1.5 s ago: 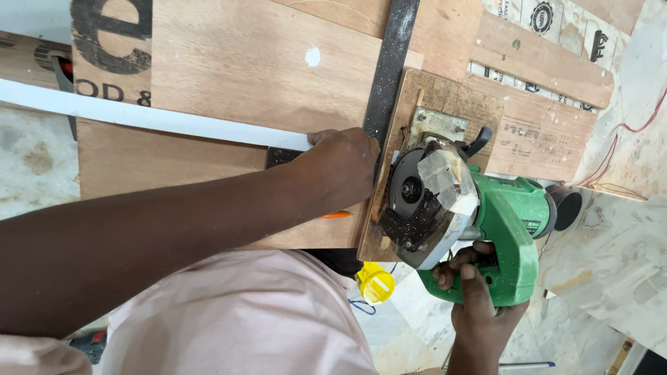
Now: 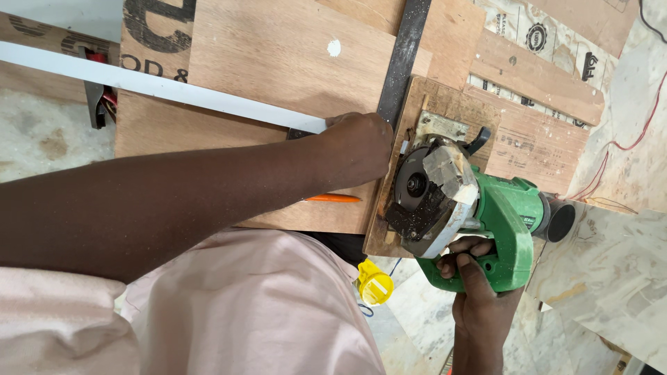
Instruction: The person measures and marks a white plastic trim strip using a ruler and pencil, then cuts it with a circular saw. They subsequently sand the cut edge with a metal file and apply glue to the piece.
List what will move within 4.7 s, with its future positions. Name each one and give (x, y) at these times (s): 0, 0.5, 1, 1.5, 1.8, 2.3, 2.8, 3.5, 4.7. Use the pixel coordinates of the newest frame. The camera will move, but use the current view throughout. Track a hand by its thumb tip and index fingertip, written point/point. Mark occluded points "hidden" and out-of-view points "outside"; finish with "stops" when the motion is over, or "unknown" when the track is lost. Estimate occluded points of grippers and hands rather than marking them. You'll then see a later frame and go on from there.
green circular saw: (467, 198) (474, 202) (500, 221) (500, 216) (500, 214) (499, 205) (500, 199) (502, 186) (454, 232)
long white trim strip: (172, 91) (173, 87) (197, 90) (192, 89) (188, 89) (187, 89) (185, 89) (184, 91) (245, 88)
left hand: (345, 151)/(349, 144) (350, 152)/(357, 146) (356, 149)/(356, 147) (355, 150)/(357, 147) (353, 150)/(354, 148) (354, 152)/(356, 149) (354, 153)/(354, 150) (353, 152)/(353, 151) (338, 156)/(343, 131)
right hand: (464, 259)/(479, 249) (464, 261)/(479, 243) (466, 255)/(477, 244) (468, 253)/(480, 242) (468, 251)/(480, 240) (470, 244)/(480, 234) (469, 240)/(480, 228) (474, 226)/(487, 214) (445, 239)/(443, 234)

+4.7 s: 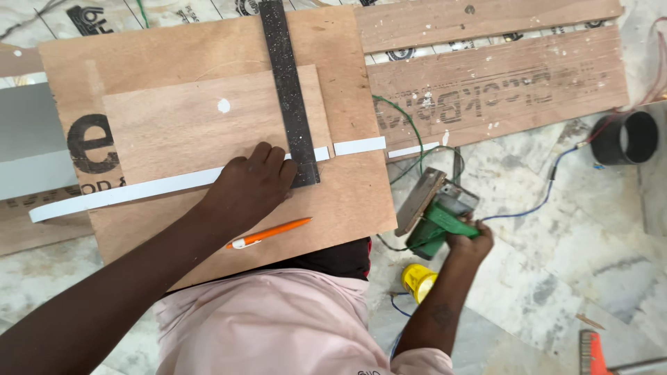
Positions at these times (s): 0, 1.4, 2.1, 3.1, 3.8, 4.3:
green circular saw: (438, 214) (422, 220) (368, 274) stops
long white trim strip: (179, 182) (192, 179) (170, 182) (153, 183) (148, 186) (142, 187)
short white trim piece: (360, 146) (360, 146) (360, 146) (381, 173) (406, 187) (369, 170)
left hand: (285, 195)/(274, 175) (283, 201)/(272, 172) (281, 199)/(269, 172) (281, 192)/(266, 162) stops
right hand: (484, 219)/(480, 215) (397, 247)/(398, 239) (361, 287)/(357, 282) (383, 172)/(387, 162) (461, 178)/(381, 171) (366, 176)/(355, 155)

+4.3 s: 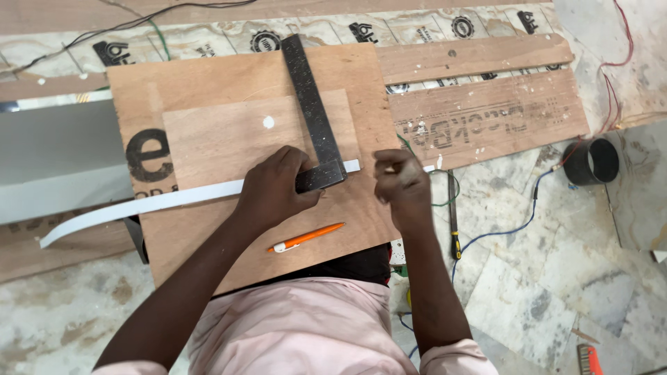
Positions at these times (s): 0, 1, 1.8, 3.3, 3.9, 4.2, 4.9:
black metal try square: (316, 120) outside (122, 355) hidden (130, 348) stops
long white trim strip: (198, 194) (203, 160) (154, 190) (183, 219) (73, 225) (78, 176) (3, 179)
short white trim piece: (394, 167) (357, 163) (333, 173) (385, 173) (409, 162) (403, 150) (371, 98)
large plywood board with black lettering: (261, 165) (261, 165) (261, 165) (261, 165) (261, 165) (256, 165) (206, 171)
left hand: (317, 194)/(305, 169) (76, 310)/(35, 325) (169, 324)/(164, 330) (266, 196)/(252, 187) (112, 177)/(88, 187) (103, 174)/(110, 194) (49, 189)/(62, 198)
right hand: (392, 172)/(380, 156) (355, 176)/(352, 166) (317, 181)/(317, 163) (407, 149)/(367, 144) (418, 162)/(416, 155) (411, 161)/(413, 161) (374, 109)/(377, 111)

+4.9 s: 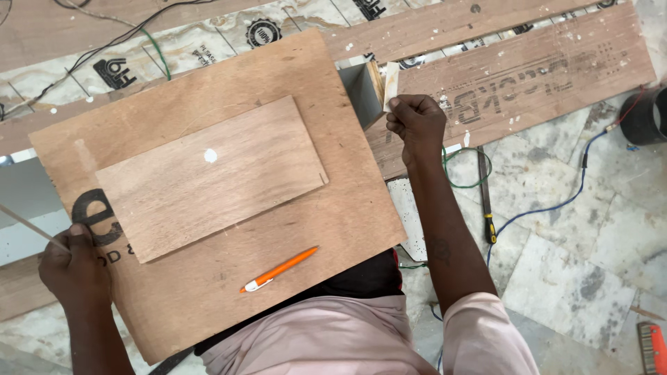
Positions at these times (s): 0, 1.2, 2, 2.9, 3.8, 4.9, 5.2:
long white trim strip: (36, 229) (136, 120) (183, 96) (192, 90) (227, 88) (280, 75) (237, 94)
short white trim piece: (391, 86) (373, 79) (378, 78) (380, 81) (394, 88) stops
large plywood board with black lettering: (221, 193) (238, 186) stops
left hand: (79, 232)/(93, 237) (285, 79)/(271, 53) (359, 76)/(371, 65) (358, 68)/(370, 61) (364, 88)/(365, 60) (360, 85)/(366, 79) (363, 83)/(367, 75)
right hand: (396, 99)/(399, 101) (372, 105)/(384, 87) (377, 106)/(383, 90) (374, 113)/(385, 100) (367, 130)/(383, 120) (365, 129)/(384, 113) (367, 125)/(383, 110)

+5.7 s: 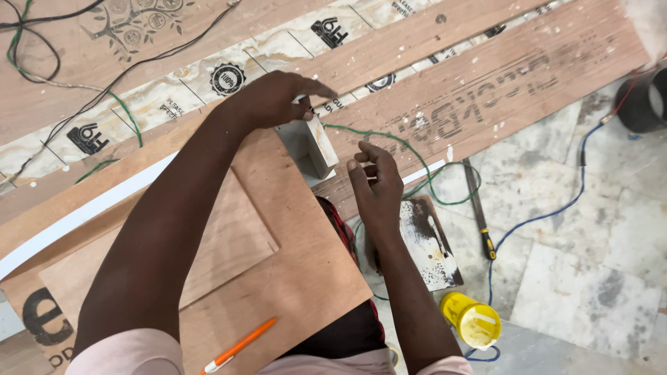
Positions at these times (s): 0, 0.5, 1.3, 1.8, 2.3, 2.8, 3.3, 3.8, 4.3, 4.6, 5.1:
long white trim strip: (104, 200) (191, 244) outside outside outside outside stops
orange and white pen: (240, 346) (240, 346) (240, 346) (240, 346) (240, 346) (240, 346) (240, 346) (240, 346) (240, 346) (249, 307) (82, 270)
left hand: (309, 116)/(332, 91) (379, 181)/(395, 142) (99, 361)/(72, 350) outside (192, 351)/(179, 358) outside (32, 360)/(5, 352) (129, 237)/(95, 221) (222, 217)/(191, 187) (260, 299)/(245, 281) (126, 272)/(101, 265)
right hand: (353, 164)/(361, 145) (295, 218)/(287, 195) (227, 238)/(221, 225) (267, 181)/(266, 164) (262, 179)/(258, 159) (281, 178)/(263, 165) (270, 173)/(264, 153) (289, 214)/(282, 202) (284, 208)/(282, 187) (303, 207)/(299, 190) (310, 202)/(307, 183)

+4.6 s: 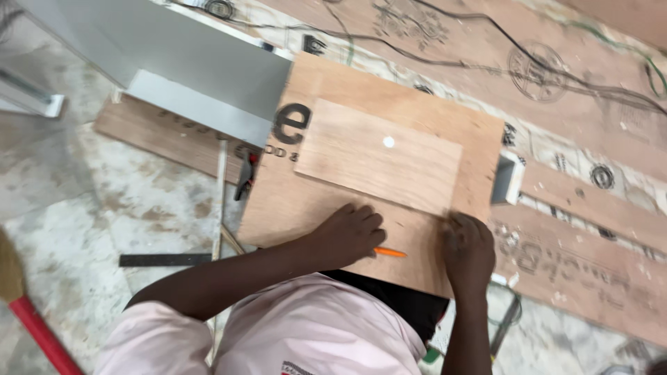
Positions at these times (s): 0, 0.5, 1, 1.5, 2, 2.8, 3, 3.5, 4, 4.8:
orange and white pen: (384, 251) (314, 133) (253, 124) (288, 136) (190, 185) hidden hidden hidden (166, 239) (184, 246)
large plywood board with black lettering: (375, 175) (378, 180) (389, 185) (396, 177) (325, 175) (122, 245) (145, 226) (193, 184) (198, 173) (216, 176)
small plywood panel with white spot: (379, 158) (379, 158) (396, 167) (401, 161) (316, 158) (113, 233) (136, 220) (186, 174) (198, 156) (209, 161)
left hand: (372, 255)/(378, 234) (324, 158)/(316, 140) (266, 134)/(263, 137) (299, 143)/(299, 154) (207, 188)/(211, 189) (104, 315)/(98, 296) (130, 289)/(123, 273) (173, 236)/(168, 226) (170, 220)/(172, 218) (188, 236)/(196, 240)
right hand: (448, 228)/(455, 217) (458, 230)/(468, 218) (503, 247)/(511, 236) (495, 238)/(492, 240) (444, 197)/(450, 200) (251, 158)/(252, 144) (295, 136)/(298, 125) (336, 145)/(338, 136) (339, 149)/(341, 141) (345, 154)/(345, 147)

